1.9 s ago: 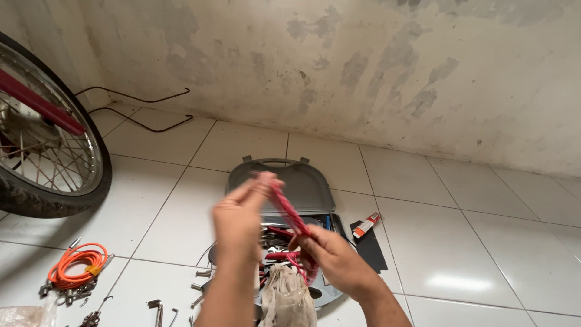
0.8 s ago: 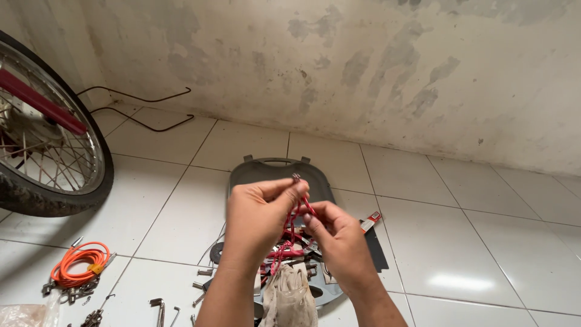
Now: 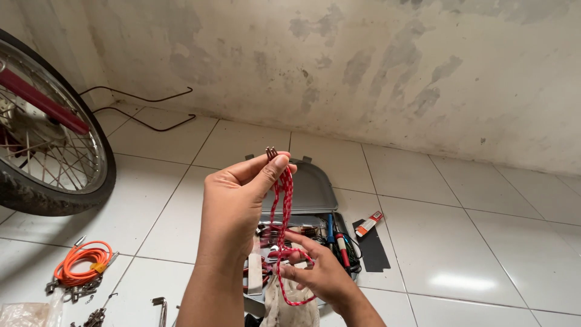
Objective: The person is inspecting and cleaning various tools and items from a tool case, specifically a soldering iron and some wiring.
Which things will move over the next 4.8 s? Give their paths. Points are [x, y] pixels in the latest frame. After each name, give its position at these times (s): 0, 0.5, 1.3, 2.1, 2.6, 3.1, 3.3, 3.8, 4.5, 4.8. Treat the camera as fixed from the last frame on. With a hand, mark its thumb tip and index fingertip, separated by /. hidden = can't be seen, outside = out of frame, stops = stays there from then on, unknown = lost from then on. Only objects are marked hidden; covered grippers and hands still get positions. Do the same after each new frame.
red and white braided cable: [284, 218] [244, 205] [288, 236] [313, 259] [324, 227] [329, 249] [329, 238] [332, 218] stops
left hand: [280, 158]/[284, 154] [172, 144]/[173, 137] [240, 182]/[244, 180] [317, 228]/[316, 198] [314, 244]/[314, 229] [335, 263]/[323, 218] [346, 248]/[349, 227] [327, 221]/[326, 228] [326, 216]/[325, 229] [328, 218]/[333, 224]
right hand: [278, 269]/[283, 237] [314, 251]/[313, 259] [348, 225]/[341, 223] [324, 218]/[318, 218] [361, 209]/[360, 204] [332, 227]/[330, 222] [333, 223]/[331, 219] [352, 209]/[343, 198] [342, 213]/[341, 211] [336, 216]/[335, 210]

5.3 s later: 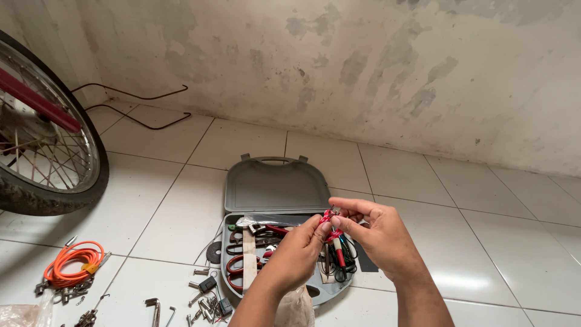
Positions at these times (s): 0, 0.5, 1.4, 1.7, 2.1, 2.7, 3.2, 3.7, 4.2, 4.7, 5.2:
red and white braided cable: [330, 223] [333, 225] [299, 213] [271, 220] [286, 224] [307, 225] [313, 227] [319, 235] [321, 234] [324, 216] [320, 219]
small clear zip bag: [296, 308] [296, 308] [296, 308] [296, 308] [296, 308] [296, 308] [296, 308] [296, 308] [292, 302] [265, 210] [273, 209]
left hand: [328, 221]/[330, 228] [333, 226]/[329, 238] [306, 208]/[315, 223] [256, 194]/[270, 204] [274, 198]/[287, 210] [307, 229]/[311, 243] [300, 241]/[309, 237] [306, 251]/[303, 217] [286, 325]/[274, 326] [271, 218]/[272, 220] [289, 212]/[285, 213]
right hand: [337, 220]/[330, 203] [340, 211]/[337, 210] [324, 209]/[324, 192] [310, 238]/[306, 227] [293, 241]/[285, 239] [315, 221]/[311, 222] [303, 227]/[302, 233] [321, 228]/[321, 228] [327, 227]/[325, 226] [335, 211]/[331, 210] [326, 217]/[324, 213]

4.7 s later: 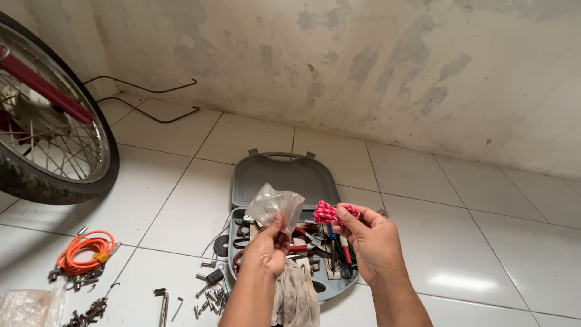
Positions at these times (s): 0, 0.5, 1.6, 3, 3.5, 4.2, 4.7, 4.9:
red and white braided cable: [332, 213] [328, 217] [314, 222] [302, 212] [314, 209] [293, 215] [300, 214] [302, 211]
small clear zip bag: [274, 207] [284, 205] [278, 201] [285, 214] [313, 212] [299, 215] [305, 210] [310, 204]
left hand: [278, 215]/[279, 217] [297, 209]/[293, 210] [291, 207]/[304, 212] [312, 224]/[326, 222] [305, 196]/[306, 184] [287, 191]/[286, 194] [278, 186]/[277, 183] [253, 178]/[248, 169]
right hand: [343, 208]/[339, 207] [335, 215]/[333, 211] [316, 225]/[313, 219] [322, 213]/[322, 207] [327, 210]/[322, 197] [300, 231]/[306, 212] [310, 206]/[312, 201] [317, 202]/[319, 201]

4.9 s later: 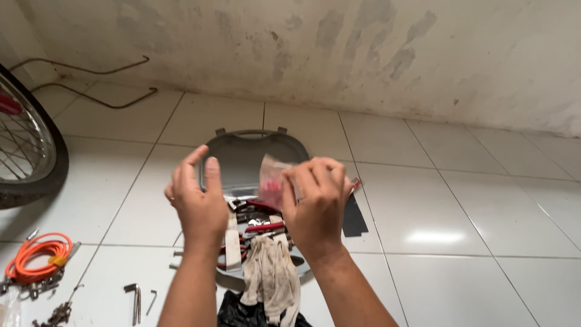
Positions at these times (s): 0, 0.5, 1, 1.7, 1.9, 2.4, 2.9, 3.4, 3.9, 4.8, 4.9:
red and white braided cable: [271, 191] [277, 195] [277, 214] [277, 201] [278, 210] [318, 201] [312, 192] [289, 193] stops
small clear zip bag: [274, 182] [280, 184] [280, 203] [280, 195] [280, 203] [325, 196] [319, 192] [296, 194] stops
left hand: [214, 160]/[208, 150] [193, 169]/[182, 158] [277, 183]/[264, 152] [271, 181]/[267, 180] [272, 186]/[270, 184] [245, 173]/[220, 157] [203, 188]/[199, 182] [219, 196]/[220, 178] [224, 161]/[253, 167] [192, 155]/[175, 128] [140, 166]/[129, 138]
right hand: [285, 180]/[287, 178] [288, 179]/[291, 173] [297, 191]/[291, 184] [302, 185]/[308, 188] [294, 195]/[296, 189] [342, 183]/[342, 184] [334, 191]/[332, 194] [275, 180]/[263, 193] [257, 201]/[254, 180] [235, 162]/[235, 134] [224, 170]/[224, 141]

